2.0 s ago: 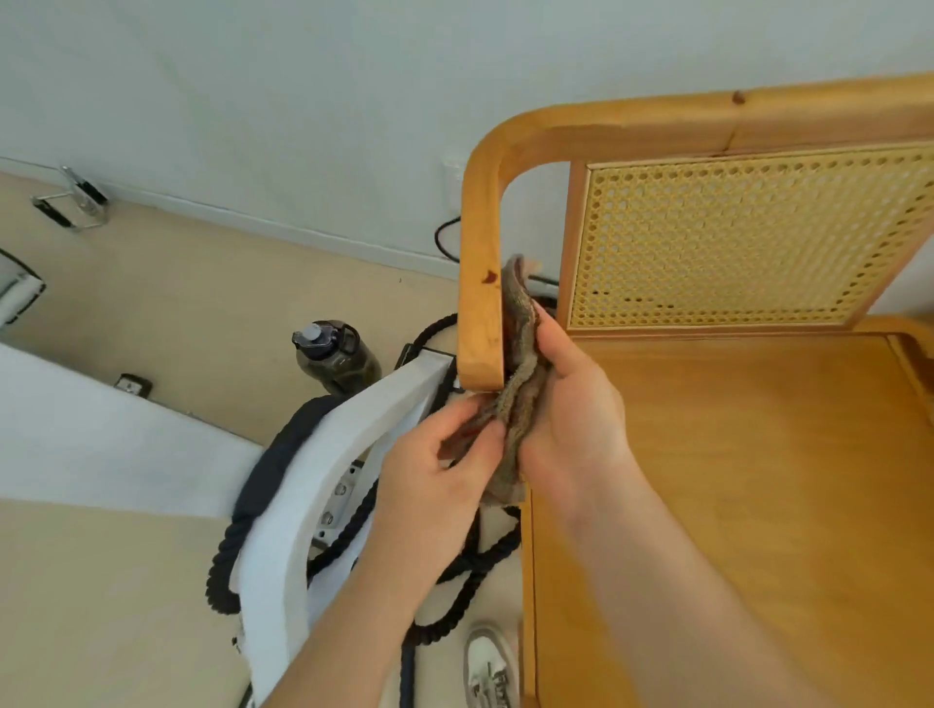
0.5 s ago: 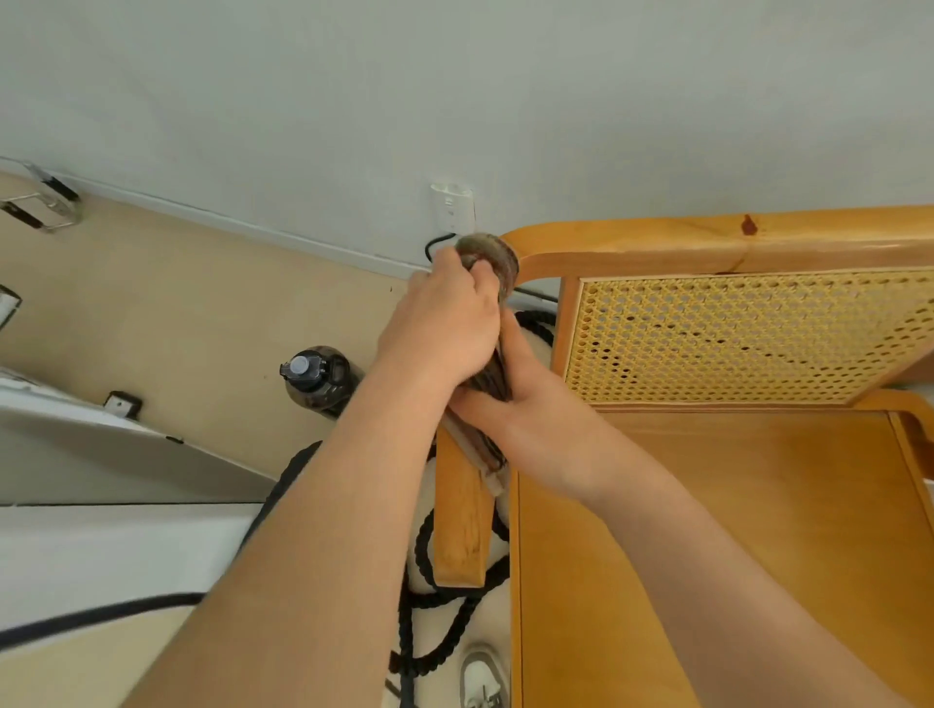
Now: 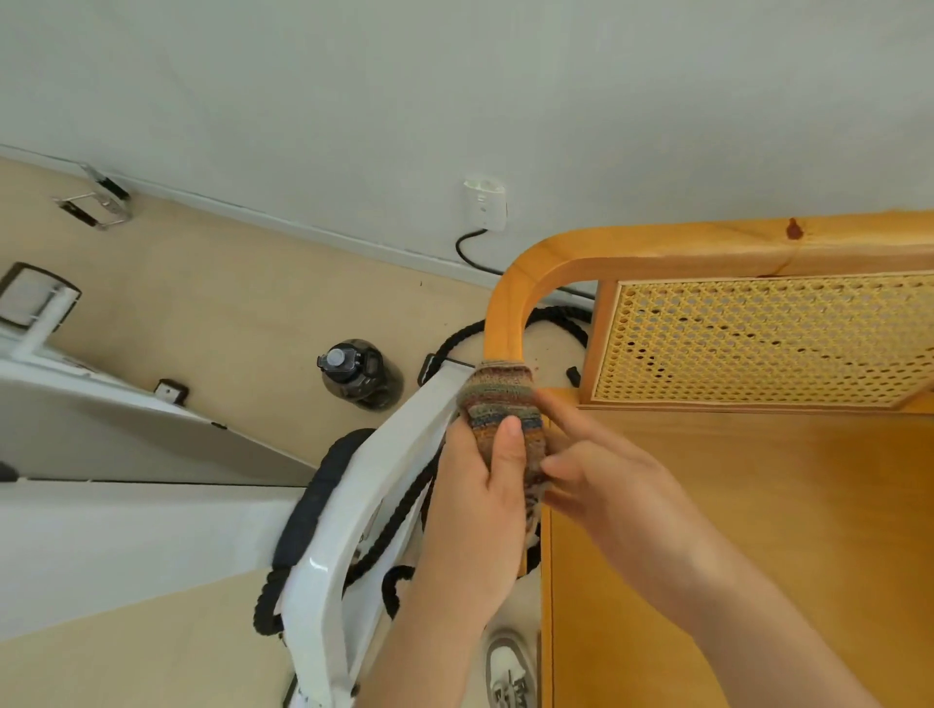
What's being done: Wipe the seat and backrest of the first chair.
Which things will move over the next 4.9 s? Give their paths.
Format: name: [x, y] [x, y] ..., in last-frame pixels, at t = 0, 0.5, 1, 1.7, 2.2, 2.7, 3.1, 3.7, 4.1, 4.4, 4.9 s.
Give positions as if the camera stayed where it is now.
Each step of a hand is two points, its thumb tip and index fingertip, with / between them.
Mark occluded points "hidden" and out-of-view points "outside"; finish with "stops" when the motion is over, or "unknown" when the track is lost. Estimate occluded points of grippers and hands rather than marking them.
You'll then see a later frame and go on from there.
striped brown cloth: [501, 409] [506, 324] [505, 401] [647, 247] [501, 324] [562, 247] [505, 292] [566, 269] [621, 267] [699, 252] [773, 244]
left hand: [516, 411]/[524, 402] [520, 332]/[481, 268] [551, 440]/[482, 384] [601, 268]/[623, 214] [559, 357]/[511, 302] [573, 260]/[575, 253] [546, 308]/[502, 258] [540, 296]/[497, 262] [533, 299]/[513, 293] [535, 301]/[507, 295] [531, 303]/[503, 292]
right hand: [523, 464]/[497, 386] [489, 359]/[507, 291] [532, 430]/[508, 355] [671, 337]/[662, 265] [498, 309]/[497, 273] [590, 277]/[586, 219] [506, 307]/[479, 240] [586, 290]/[567, 239] [613, 298]/[636, 253] [608, 266]/[636, 238] [660, 275]/[703, 238]

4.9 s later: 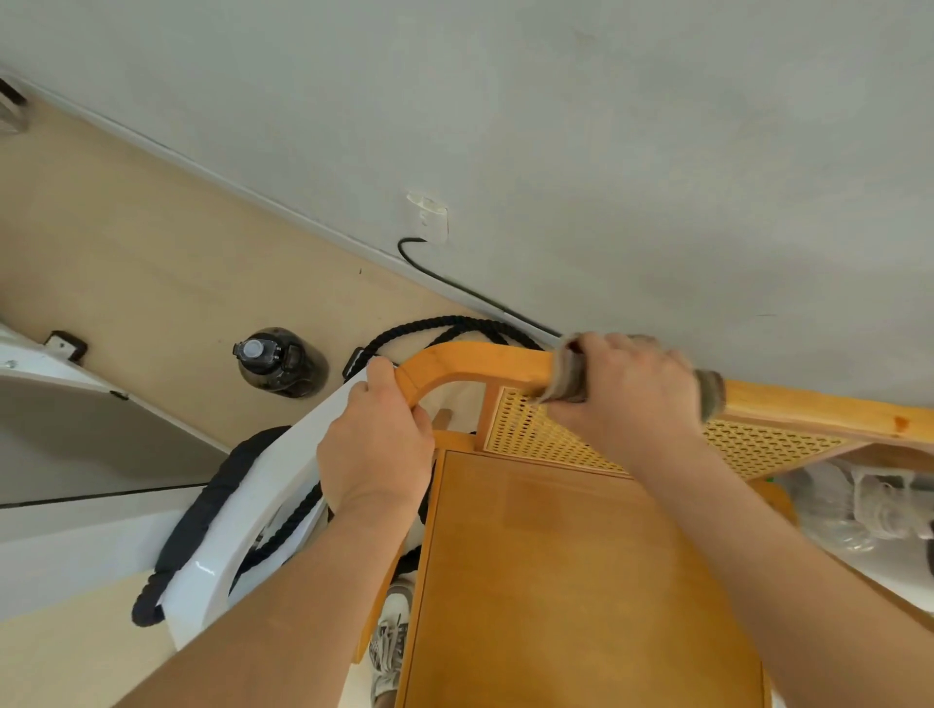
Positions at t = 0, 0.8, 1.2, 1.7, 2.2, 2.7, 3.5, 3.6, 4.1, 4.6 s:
striped brown cloth: [628, 382] [524, 364] [653, 393] [782, 411] [860, 423] [815, 415] outside [904, 420] outside outside
left hand: [419, 393]/[395, 378] [420, 394]/[399, 385] [411, 397]/[393, 384] [470, 402]/[456, 337] [699, 342]/[662, 375] [689, 345]/[656, 373] [696, 344]/[660, 367] [701, 344]/[664, 367] stops
right hand: [534, 389]/[580, 357] [430, 360]/[471, 348] [620, 338]/[619, 371] [752, 357]/[748, 400] [929, 391]/[905, 425] [867, 377]/[861, 414] [874, 433]/[844, 384] [788, 412]/[754, 366] outside [930, 446]/outside

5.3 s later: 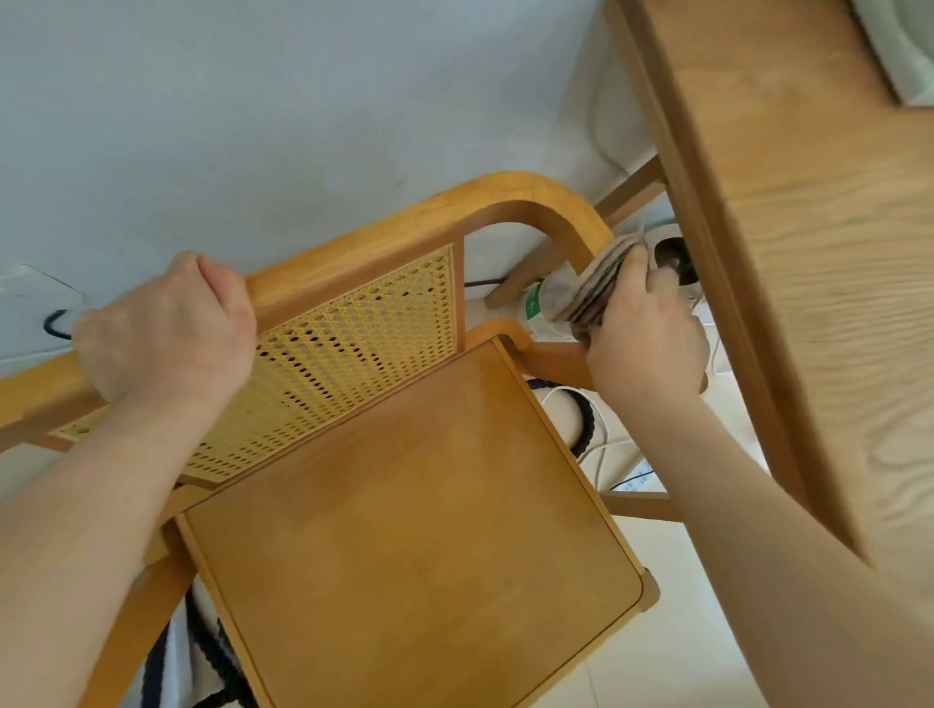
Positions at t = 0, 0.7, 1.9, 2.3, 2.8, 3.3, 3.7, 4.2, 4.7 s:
striped brown cloth: [598, 286] [557, 220] hidden [529, 331] [474, 295] [439, 312] [371, 314] [374, 375] [396, 368]
left hand: [210, 257]/[210, 301] [433, 174]/[410, 232] [441, 185]/[407, 212] [436, 183]/[407, 211] [431, 192]/[404, 230] [236, 255]/[209, 333] stops
right hand: [608, 322]/[648, 245] [536, 244]/[545, 172] unknown

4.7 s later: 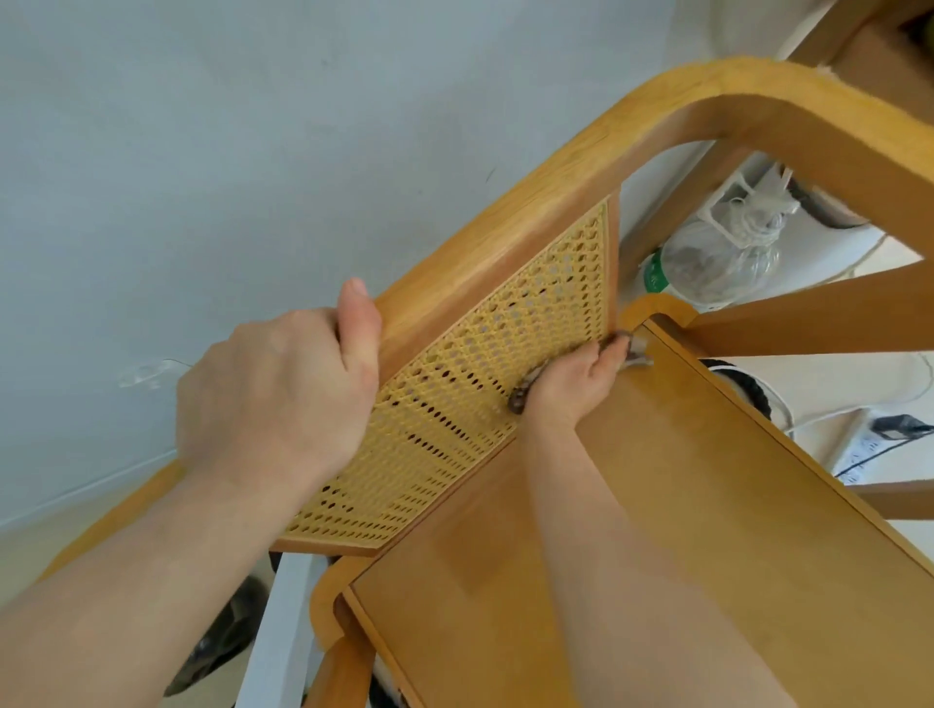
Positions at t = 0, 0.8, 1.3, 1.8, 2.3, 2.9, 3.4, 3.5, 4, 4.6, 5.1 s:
striped brown cloth: [537, 382] [529, 297] [490, 335] [471, 352] [436, 377] [437, 393] [418, 442] [413, 395] [386, 527] [423, 449] [478, 238]
left hand: [357, 267]/[345, 380] [352, 271]/[338, 366] [347, 273]/[336, 345] [348, 275]/[340, 340] [348, 277]/[333, 341] [343, 278]/[336, 363] [346, 279]/[333, 339] [346, 279]/[334, 337] [345, 274]/[337, 324] [352, 271]/[354, 320] [318, 274]/[319, 378]
right hand: [598, 343]/[622, 334] [449, 339]/[488, 290] [417, 375]/[461, 322] [375, 395]/[426, 345] [325, 437]/[391, 371] [408, 443]/[465, 366] [428, 428]/[463, 404] [333, 433]/[375, 397] [391, 532]/[447, 482] [443, 435]/[489, 397] [481, 264]/[445, 224]

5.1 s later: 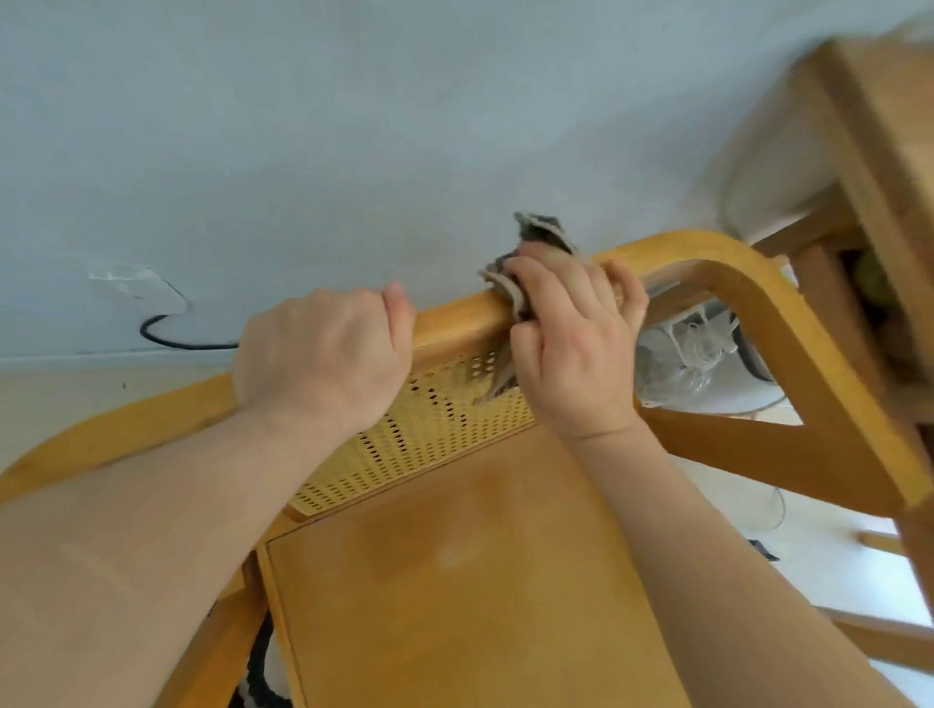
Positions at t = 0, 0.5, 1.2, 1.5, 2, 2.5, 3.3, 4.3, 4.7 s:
striped brown cloth: [522, 292] [701, 304] [610, 368] [169, 451] [433, 325] [424, 263] [487, 210] [605, 612] outside
wooden armchair with cane back: [467, 482] [467, 482] [467, 482] [450, 533] [452, 462] [445, 413] [446, 383] [454, 395] [454, 395]
left hand: [398, 274]/[364, 354] [402, 279]/[365, 349] [242, 519]/[181, 385] outside/[57, 676] [114, 572]/[109, 548] [140, 435]/[137, 419] [131, 313]/[137, 354] [185, 602]/[155, 547] outside
right hand: [520, 313]/[499, 270] [736, 268]/[752, 249] [667, 398]/[643, 321] [201, 491]/[134, 397] [434, 303]/[421, 254] [436, 220]/[427, 195] [518, 221]/[488, 113] [573, 638]/[591, 575] outside

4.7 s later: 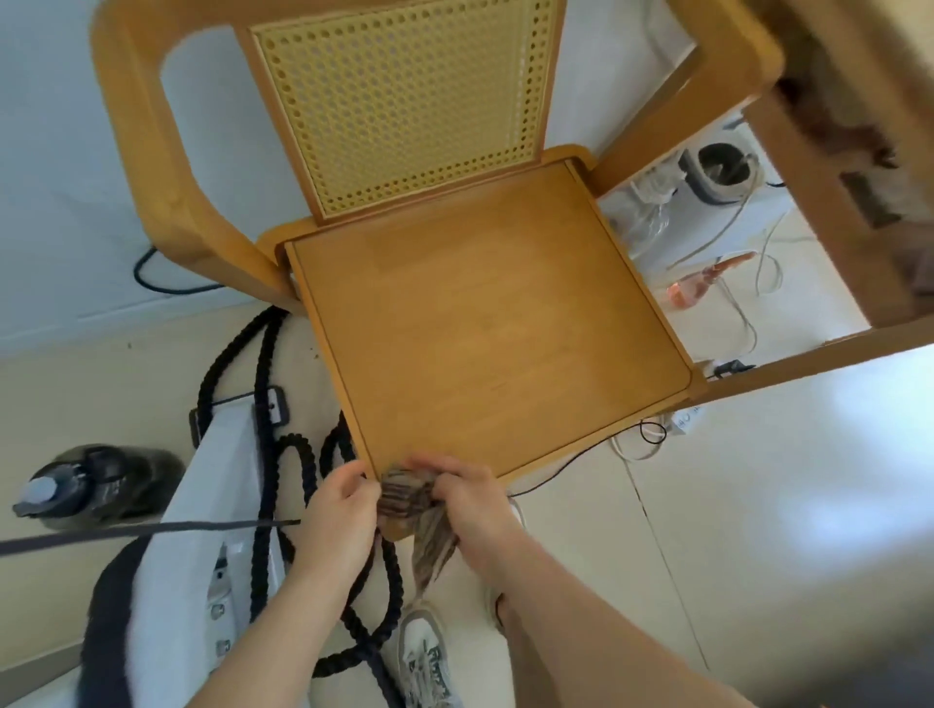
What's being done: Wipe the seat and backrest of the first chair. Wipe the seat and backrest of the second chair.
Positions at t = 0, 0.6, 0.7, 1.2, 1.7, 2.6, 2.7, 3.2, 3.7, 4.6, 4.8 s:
striped brown cloth: [419, 514] outside outside hidden hidden outside outside outside outside outside outside
left hand: [375, 477]/[379, 453] outside outside unknown
right hand: [440, 488]/[398, 460] outside outside unknown

